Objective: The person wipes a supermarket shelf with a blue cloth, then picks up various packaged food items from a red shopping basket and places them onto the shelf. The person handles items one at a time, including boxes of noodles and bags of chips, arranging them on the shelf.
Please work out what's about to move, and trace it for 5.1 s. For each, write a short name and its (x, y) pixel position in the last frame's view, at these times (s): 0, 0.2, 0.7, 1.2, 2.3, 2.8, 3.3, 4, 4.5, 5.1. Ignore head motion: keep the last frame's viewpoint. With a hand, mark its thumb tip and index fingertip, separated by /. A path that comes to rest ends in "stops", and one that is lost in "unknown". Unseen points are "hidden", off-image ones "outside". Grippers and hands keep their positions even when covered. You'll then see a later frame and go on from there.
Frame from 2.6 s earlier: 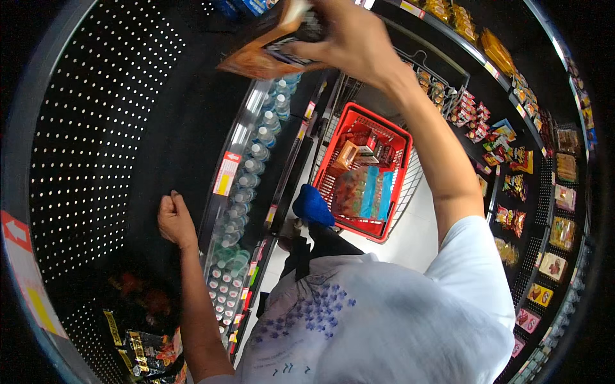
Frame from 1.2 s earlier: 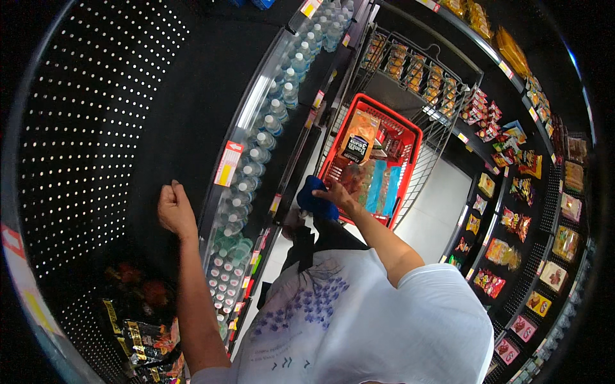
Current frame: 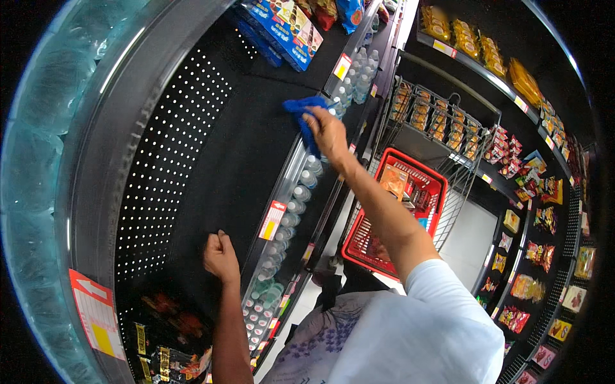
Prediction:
blue cloth: (306, 117) (311, 101) (272, 180) (239, 267) (224, 256) (232, 200) (245, 138) (255, 121) (230, 178) (223, 114)
left hand: (221, 231)/(222, 248) (222, 230)/(224, 247) (226, 222)/(226, 234) (266, 320)/(268, 330) (255, 333)/(261, 343) (266, 319)/(260, 317) (233, 279)/(212, 269) (230, 283)/(211, 271) (225, 281)/(209, 271) (226, 285)/(207, 275)
right hand: (305, 117)/(307, 111) (311, 97)/(315, 95) (267, 199)/(274, 196) (234, 295)/(233, 285) (232, 288)/(218, 283) (193, 278)/(182, 271) (214, 169)/(203, 159) (236, 156)/(236, 130) (241, 193)/(234, 185) (168, 53)/(175, 32)

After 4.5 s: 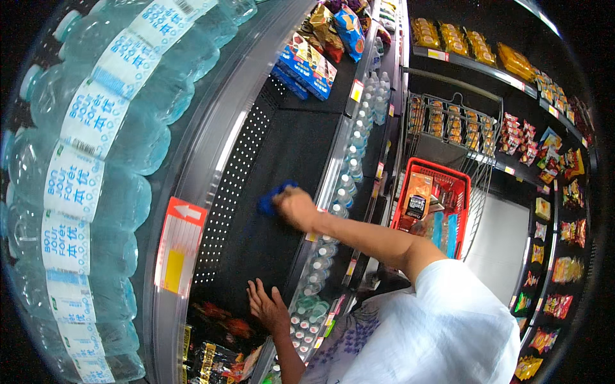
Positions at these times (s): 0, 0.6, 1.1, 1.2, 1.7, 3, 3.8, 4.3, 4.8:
blue cloth: (275, 199) (264, 138) (256, 92) (253, 98) (239, 128) (218, 209) hidden hidden hidden
left hand: (274, 288)/(258, 281) (274, 292)/(256, 285) (274, 294)/(254, 287) (275, 295)/(255, 288) (275, 297)/(256, 289) (276, 290)/(258, 282) (280, 286)/(260, 277) (282, 288)/(262, 280) (295, 289)/(267, 277)
right hand: (286, 208)/(279, 202) (214, 93)/(216, 76) (245, 105)/(246, 90) (217, 101)/(218, 90) (234, 137)/(240, 127) (208, 199)/(210, 187) (168, 241)/(169, 228) (187, 257)/(185, 248) (214, 268)/(212, 264)

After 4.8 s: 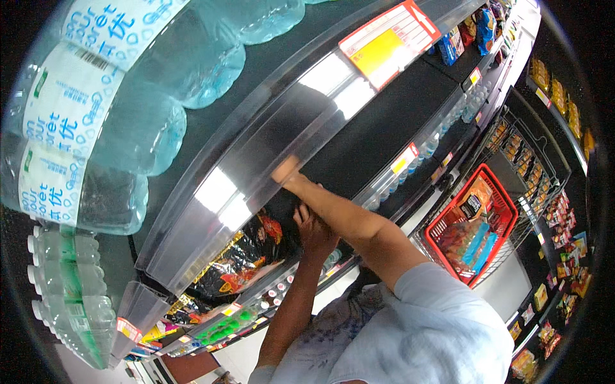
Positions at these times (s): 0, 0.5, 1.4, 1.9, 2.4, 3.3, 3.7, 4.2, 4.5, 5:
blue cloth: hidden hidden (352, 105) (410, 61) (399, 97) (364, 185) (432, 239) (430, 229) stops
left hand: (345, 217)/(324, 190) (348, 216)/(321, 189) (345, 221)/(314, 192) (341, 225)/(310, 196) (347, 218)/(314, 189) (342, 214)/(313, 189) (343, 213)/(313, 185) (333, 214)/(307, 186) (329, 216)/(304, 188) unknown
right hand: (264, 161)/(266, 154) (259, 175)/(256, 164) (342, 116)/(340, 106) (388, 70)/(390, 60) (377, 113)/(389, 94) (385, 167)/(372, 167) (433, 234)/(436, 227) (433, 235)/(437, 232) (463, 248)/(469, 247) (461, 249)/(463, 255)

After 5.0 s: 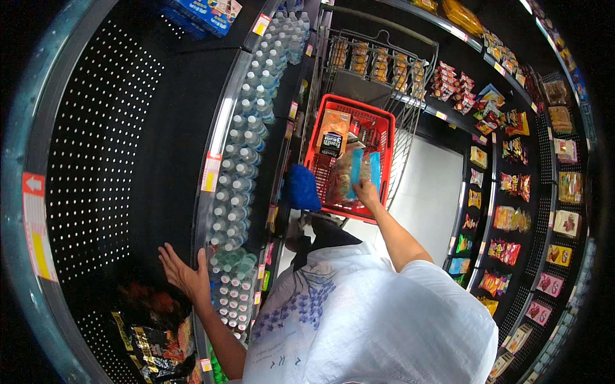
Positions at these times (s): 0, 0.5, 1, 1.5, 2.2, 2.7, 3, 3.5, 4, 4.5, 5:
blue and clear bag of sandwich cakes: (346, 176) (359, 175) (255, 247) (183, 245) (132, 258) (136, 247) (142, 242) (146, 238) (112, 242) stops
blue and clear bag of sandwich cakes: (372, 170) (372, 170) (372, 170) (372, 170) (372, 170) (372, 170) (372, 170) (372, 170) (372, 170) (363, 179) (362, 177)
right hand: (352, 184)/(359, 186) (378, 175)/(385, 179) (330, 167)/(344, 162) (161, 156)/(171, 150) (156, 227)/(139, 193) (129, 226)/(119, 193) (146, 216)/(137, 184) (142, 217)/(130, 185) (226, 203)/(216, 190) (377, 189)/(386, 182) (373, 179)/(376, 180)

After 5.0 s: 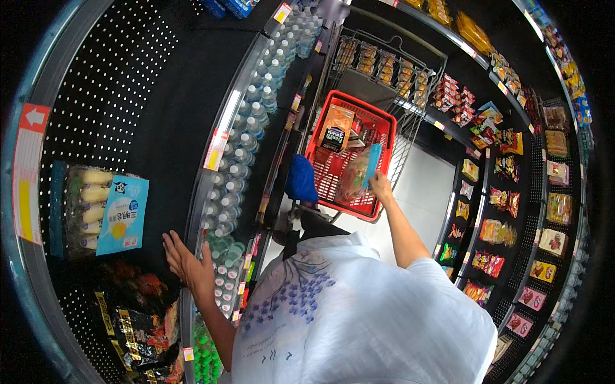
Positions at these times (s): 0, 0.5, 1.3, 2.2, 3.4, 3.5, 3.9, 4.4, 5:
blue and clear bag of sandwich cakes: (358, 175) (359, 156) (123, 239) (142, 230) (110, 212) stops
left hand: (204, 244)/(171, 232) (206, 241)/(176, 229) (180, 236)/(156, 236) (155, 235)/(131, 240) (205, 246)/(172, 240) (209, 239)/(180, 229) (208, 218)/(180, 202) (214, 223)/(184, 201) (222, 217)/(187, 195)
right hand: (370, 177)/(372, 179) (397, 175)/(401, 170) (96, 175)/(94, 168) (140, 201)/(141, 156) (243, 189)/(238, 169) (278, 193)/(280, 172) (319, 217)/(324, 197) (329, 170)/(331, 169) (348, 137)/(343, 137)

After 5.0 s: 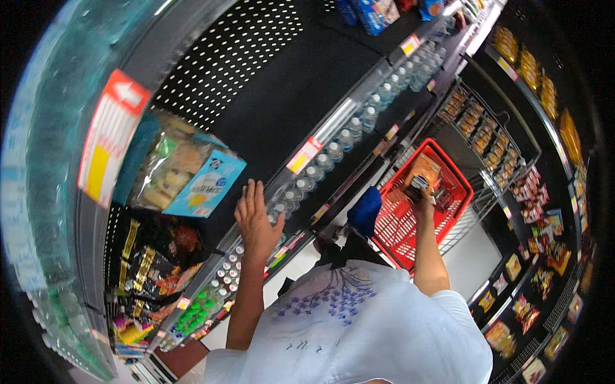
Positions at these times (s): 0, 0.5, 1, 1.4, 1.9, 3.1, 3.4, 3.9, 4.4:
orange Franzzi cookie box: (422, 177) (395, 208) (343, 229) (318, 198) (259, 114) (227, 86) (225, 86) (231, 90) (231, 90)
left hand: (279, 217)/(257, 185) (307, 220)/(285, 182) (332, 238)/(329, 204) (317, 220)/(302, 187) (278, 169)/(250, 145) (253, 121)/(224, 112) (250, 122)/(222, 114) (272, 165)/(243, 147) (300, 206)/(285, 181)
right hand: (421, 187)/(416, 184) (420, 204)/(430, 178) (365, 198)/(367, 155) (343, 219)/(342, 182) (294, 130)/(288, 95) (245, 92)/(247, 71) (244, 95)/(247, 72) (371, 154)/(375, 145) (393, 185)/(413, 192)

